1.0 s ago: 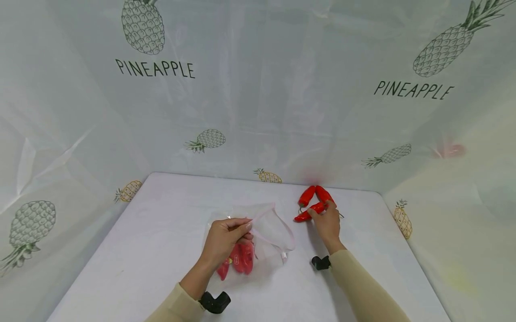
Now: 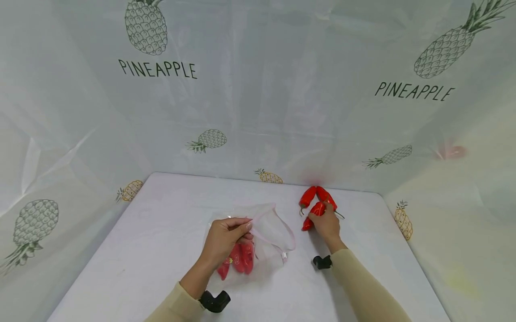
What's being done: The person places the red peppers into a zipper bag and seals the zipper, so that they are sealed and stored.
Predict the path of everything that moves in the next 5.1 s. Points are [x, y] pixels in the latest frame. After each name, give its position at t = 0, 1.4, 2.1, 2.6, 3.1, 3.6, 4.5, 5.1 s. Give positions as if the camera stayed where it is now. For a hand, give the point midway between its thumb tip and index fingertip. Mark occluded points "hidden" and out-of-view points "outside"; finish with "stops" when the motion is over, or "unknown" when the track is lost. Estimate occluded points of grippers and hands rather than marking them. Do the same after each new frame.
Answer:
red pepper: [314, 215] [312, 221] [303, 225] [295, 234] [291, 247] [281, 235] [268, 234] [266, 235]
right hand: [322, 212] [316, 215] [303, 218] [292, 227] [283, 241] [276, 229] [265, 224] [265, 226]

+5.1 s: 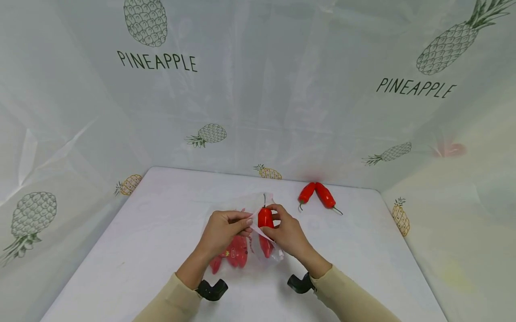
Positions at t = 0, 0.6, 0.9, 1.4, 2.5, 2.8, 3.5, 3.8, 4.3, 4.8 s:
red pepper: [265, 230] [265, 231] [247, 247] stops
right hand: [264, 221] [264, 222] [264, 222] [266, 220] [290, 204] [305, 193] [336, 186] [337, 186] [334, 189] [331, 194]

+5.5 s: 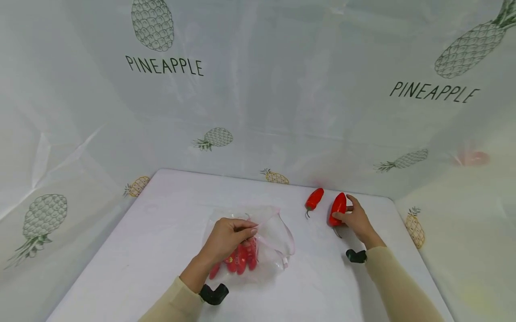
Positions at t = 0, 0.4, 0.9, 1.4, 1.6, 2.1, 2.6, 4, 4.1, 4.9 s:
red pepper: [337, 209] [333, 212] [323, 214] [311, 220] [305, 224] [287, 242] [280, 237] [267, 232] [257, 241] [260, 247]
left hand: [258, 233] [257, 232] [257, 229] [256, 227] [256, 226] [257, 227] [265, 235] [256, 224] stops
right hand: [345, 207] [339, 210] [327, 209] [314, 215] [306, 221] [285, 237] [280, 231] [272, 225] stops

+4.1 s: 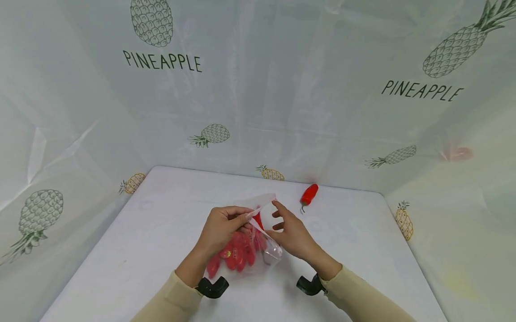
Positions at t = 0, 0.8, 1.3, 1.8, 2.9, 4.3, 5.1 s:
red pepper: [258, 232] [261, 238] stops
left hand: [254, 217] [255, 220] [257, 223] [257, 224] [258, 226] [258, 224] [257, 221]
right hand: [268, 219] [271, 220] [286, 211] [309, 198] [320, 189] [313, 192] [307, 198]

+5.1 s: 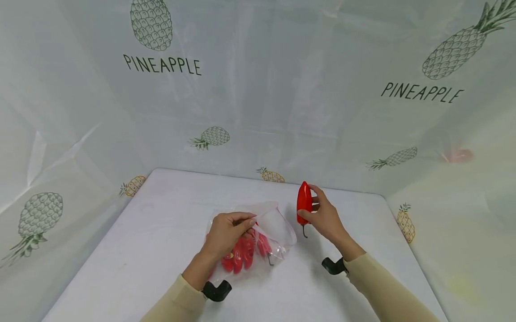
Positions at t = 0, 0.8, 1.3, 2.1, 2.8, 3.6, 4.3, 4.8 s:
red pepper: [304, 203] [292, 227] [280, 234] [266, 222] [257, 245] hidden hidden hidden
left hand: [256, 223] [256, 222] [262, 228] [261, 225] [257, 224] [273, 235] [282, 292] [289, 285]
right hand: [307, 201] [289, 225] [278, 231] [266, 222] [285, 215] [275, 211] [279, 202] [282, 197]

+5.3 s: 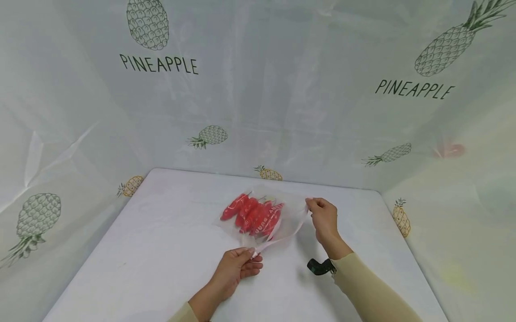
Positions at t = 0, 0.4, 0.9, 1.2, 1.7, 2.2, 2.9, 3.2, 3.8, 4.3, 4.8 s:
clear zipper bag with red peppers: [260, 217] [262, 206] [258, 209] [258, 211] [259, 210] stops
left hand: [258, 255] [230, 222] [221, 226] [221, 236] [220, 233] [225, 239] [224, 241] [225, 242] stops
right hand: [310, 201] [308, 229] [295, 243] [297, 242] [301, 240] [303, 238] [304, 237] [305, 237] [267, 245] [232, 247] [228, 242]

